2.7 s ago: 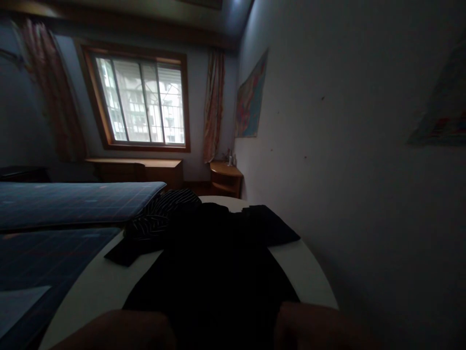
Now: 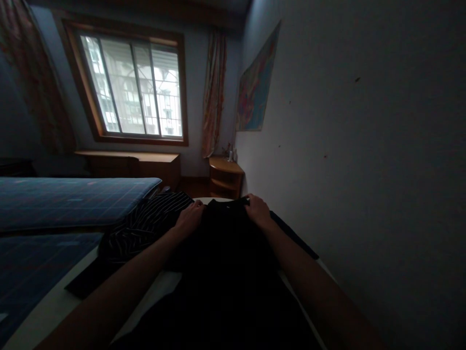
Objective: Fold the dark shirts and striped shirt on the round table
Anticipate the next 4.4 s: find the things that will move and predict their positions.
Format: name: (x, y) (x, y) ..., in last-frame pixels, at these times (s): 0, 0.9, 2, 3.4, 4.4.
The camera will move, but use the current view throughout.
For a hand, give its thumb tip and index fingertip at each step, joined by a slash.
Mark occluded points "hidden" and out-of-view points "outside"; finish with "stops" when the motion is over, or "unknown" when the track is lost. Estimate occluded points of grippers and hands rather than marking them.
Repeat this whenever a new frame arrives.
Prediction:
black collared shirt: (222, 272) (219, 289) (223, 287) (223, 283) (220, 273)
left hand: (201, 214)/(206, 214) (172, 242)/(175, 236) (203, 267)/(210, 249) unknown
right hand: (246, 206)/(245, 200) (250, 264)/(251, 246) (278, 239)/(282, 235) (294, 237)/(294, 235) (257, 221)/(260, 216)

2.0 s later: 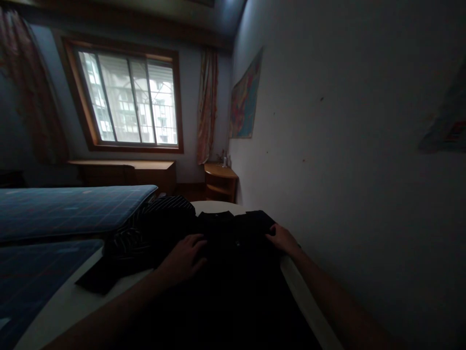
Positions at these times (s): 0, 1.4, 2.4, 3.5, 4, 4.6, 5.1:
black collared shirt: (218, 277) (218, 276) (215, 266) (220, 275) stops
right hand: (266, 234)/(270, 231) (280, 231)/(281, 229) (249, 220)/(251, 215) (279, 229)/(286, 234) (282, 215)/(286, 214) (245, 230)/(245, 221) (265, 237)/(268, 238)

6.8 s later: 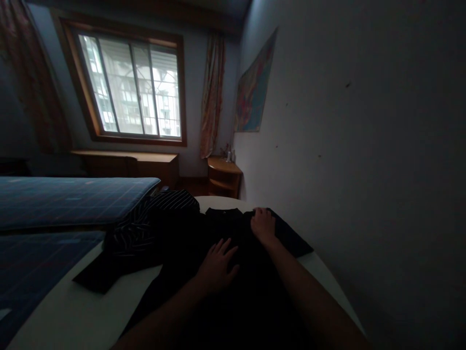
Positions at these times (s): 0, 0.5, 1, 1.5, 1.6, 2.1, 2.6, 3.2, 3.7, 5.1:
black collared shirt: (220, 277) (215, 280) (215, 285) (220, 281) (222, 279) (224, 277) (225, 276) (223, 269) (225, 273) (225, 266)
left hand: (236, 266)/(237, 247) (164, 218)/(154, 206) (154, 214)/(154, 208) (203, 241)/(205, 229) (213, 256)/(216, 240) (216, 264)/(219, 249) (216, 265)/(220, 249) (218, 269)/(223, 251) (223, 269)/(224, 250) (210, 219)/(208, 213)
right hand: (255, 217)/(255, 211) (215, 240)/(218, 233) (199, 265)/(198, 250) (219, 245)/(220, 239) (232, 240)/(236, 233) (252, 244)/(252, 244) (255, 230)/(257, 226) (262, 216)/(262, 219) (268, 221)/(270, 218) (262, 217)/(265, 217)

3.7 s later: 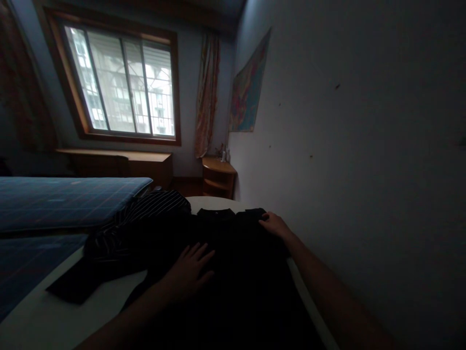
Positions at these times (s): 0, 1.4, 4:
left hand: (213, 272)/(215, 253) (201, 220)/(199, 214) outside/(285, 318)
right hand: (260, 221)/(262, 218) (254, 217)/(257, 217) (271, 247)/(274, 246)

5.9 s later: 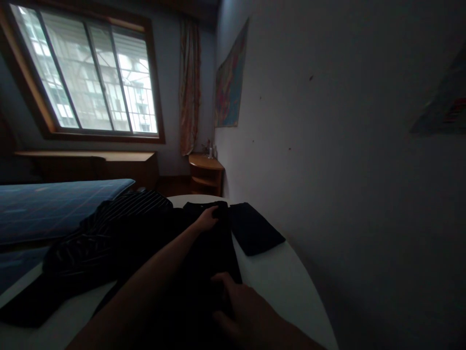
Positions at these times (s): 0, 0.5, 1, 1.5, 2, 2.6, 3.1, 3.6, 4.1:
black collared shirt: (183, 274) (183, 273) (184, 271) (180, 264) (184, 261) (184, 267) (185, 266) (184, 270) (184, 282)
left hand: (222, 217)/(220, 211) (213, 223)/(218, 217) (219, 228)/(217, 219) (247, 299)/(251, 273) (252, 308)/(251, 302) (210, 251)/(213, 243) (209, 248)/(215, 243) (211, 251)/(212, 245) (212, 253)/(217, 248)
right hand: (222, 324)/(212, 284) outside/(193, 310) (221, 275)/(218, 277) (228, 207)/(231, 212) (225, 205)/(228, 207) (221, 212)/(219, 205) (224, 204)/(222, 205) (223, 214)/(226, 211) (227, 248)/(233, 248)

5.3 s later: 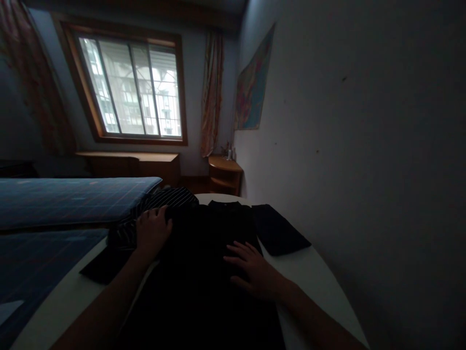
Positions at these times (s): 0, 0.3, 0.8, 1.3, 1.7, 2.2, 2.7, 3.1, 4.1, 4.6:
black collared shirt: (211, 272) (209, 270) (210, 268) (213, 267) (216, 267) stops
left hand: (169, 218)/(166, 207) (167, 218)/(161, 208) (244, 292)/(250, 289) outside outside outside/(305, 341) outside/(262, 307) (246, 346)/(261, 308) (187, 227)/(190, 216) (169, 225)/(166, 222)
right hand: (231, 283)/(223, 260) (217, 332)/(202, 298) (263, 256)/(265, 259) (259, 254)/(261, 257) (265, 252)/(267, 253) (260, 241)/(265, 242) (252, 230)/(256, 229) (248, 220)/(246, 214) (210, 239)/(212, 229) (195, 238)/(198, 229)

